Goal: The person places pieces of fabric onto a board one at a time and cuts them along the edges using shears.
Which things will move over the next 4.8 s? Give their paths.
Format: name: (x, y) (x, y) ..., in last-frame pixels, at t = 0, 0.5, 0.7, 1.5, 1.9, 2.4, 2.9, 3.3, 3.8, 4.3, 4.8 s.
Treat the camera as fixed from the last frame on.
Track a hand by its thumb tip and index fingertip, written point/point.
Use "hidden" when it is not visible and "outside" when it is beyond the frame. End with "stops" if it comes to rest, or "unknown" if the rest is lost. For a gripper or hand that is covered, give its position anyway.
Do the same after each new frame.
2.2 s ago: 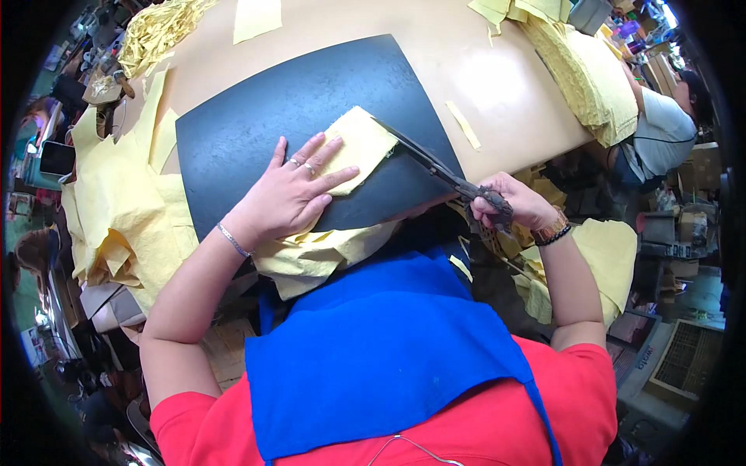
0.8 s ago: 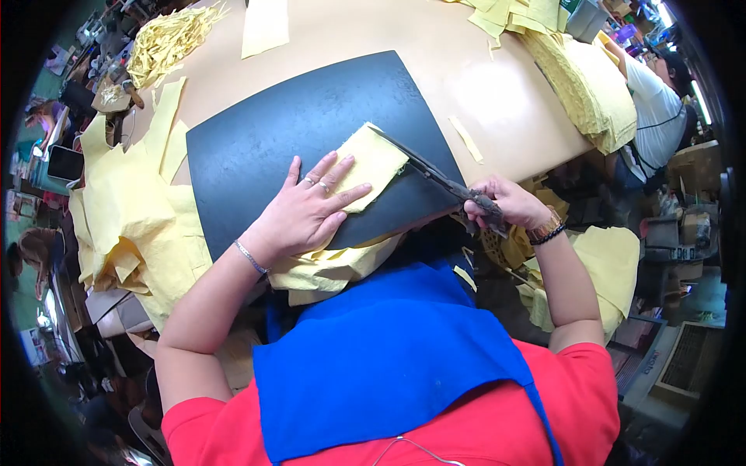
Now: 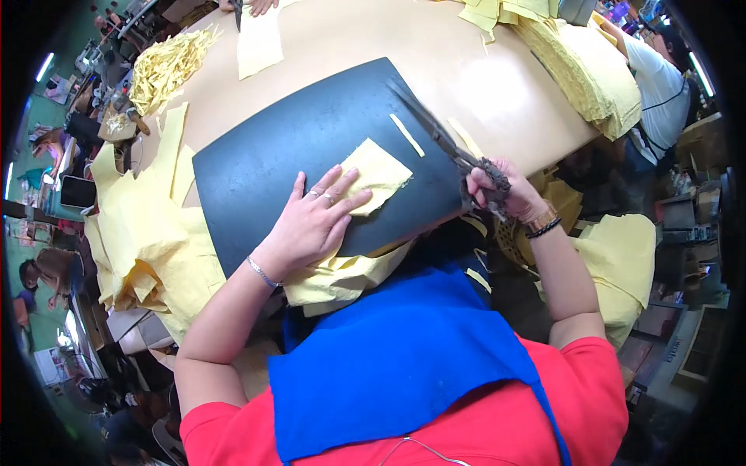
large dark metal shears: (457, 154) (452, 117) (460, 117) (467, 118) (473, 119) (469, 116) (482, 128) (444, 206) (421, 216) (417, 218) (416, 211)
yellow fabric piece: (356, 221) (324, 192) (333, 181) (292, 154) (261, 121) (258, 103) (237, 109) (238, 101) (247, 105) (243, 112) (256, 107)
left hand: (341, 214)/(365, 190) (228, 22)/(216, 7) (286, 154)/(267, 124) (279, 184)/(248, 150) (201, 156)/(190, 126) (383, 152)/(369, 132) (323, 149)/(310, 119) (339, 167)/(327, 133) (349, 169)/(336, 135) (355, 183)/(333, 138) (361, 189)/(340, 141)
right hand: (469, 175)/(469, 187) (448, 145)/(440, 153) (459, 137)/(447, 151) (460, 141)/(451, 148) (456, 151)/(451, 155) (459, 144)/(451, 149) (488, 145)/(467, 159) (466, 225)/(455, 247) (463, 231)/(437, 262) (437, 242)/(436, 258) (433, 238)/(434, 254)

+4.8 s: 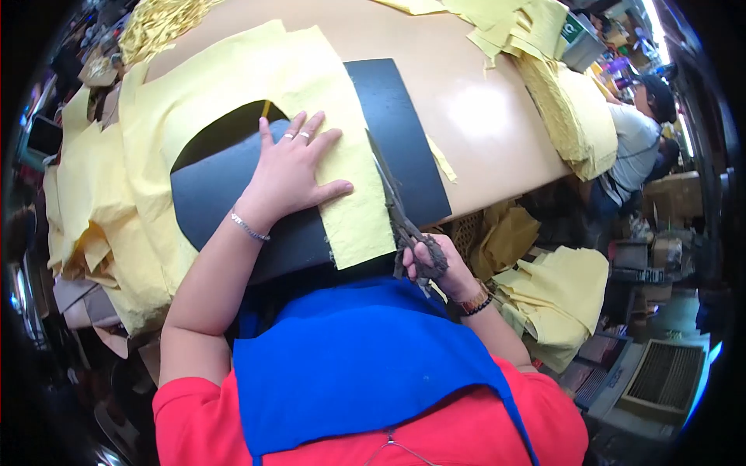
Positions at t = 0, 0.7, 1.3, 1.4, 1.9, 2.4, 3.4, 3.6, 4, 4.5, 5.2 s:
large dark metal shears: (399, 217) (401, 214) (404, 216) (406, 219) (406, 214) (408, 215) (412, 221) (414, 216) (414, 220) (418, 220) (423, 214)
yellow fabric piece: (256, 77) (259, 87) (262, 92) (263, 91) (273, 89) (278, 93) (286, 102) (287, 104) (291, 110) (293, 112) (294, 121)
left hand: (347, 186)/(333, 132) (345, 176)/(332, 126) (352, 186)/(337, 134) (351, 178)/(336, 126) (354, 184)/(336, 123) (359, 203)/(342, 135) (353, 185)/(331, 120) unknown
right hand: (414, 246)/(409, 262) (412, 240)/(408, 256) (413, 239)/(408, 255) (413, 243)/(408, 258) (411, 236)/(408, 255) (412, 237)/(409, 256) (417, 245)/(413, 261) (415, 239)/(411, 257) (418, 241)/(414, 259) (422, 240)/(415, 259) (425, 233)/(419, 253)

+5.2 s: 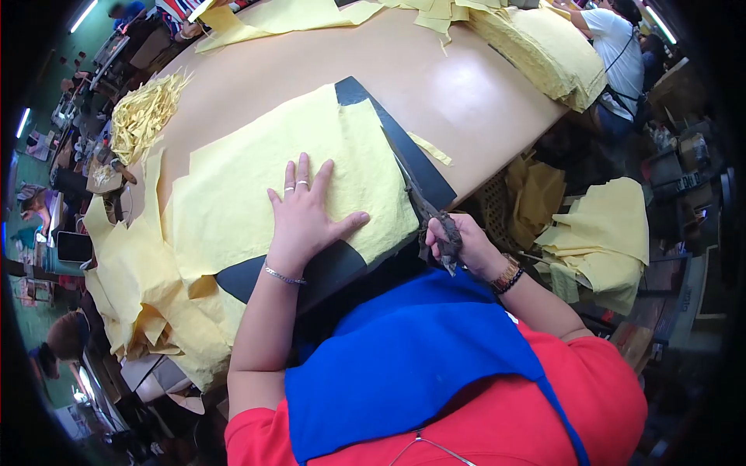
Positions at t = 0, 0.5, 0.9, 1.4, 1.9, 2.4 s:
yellow fabric piece: (282, 167) (285, 172) (288, 177) stops

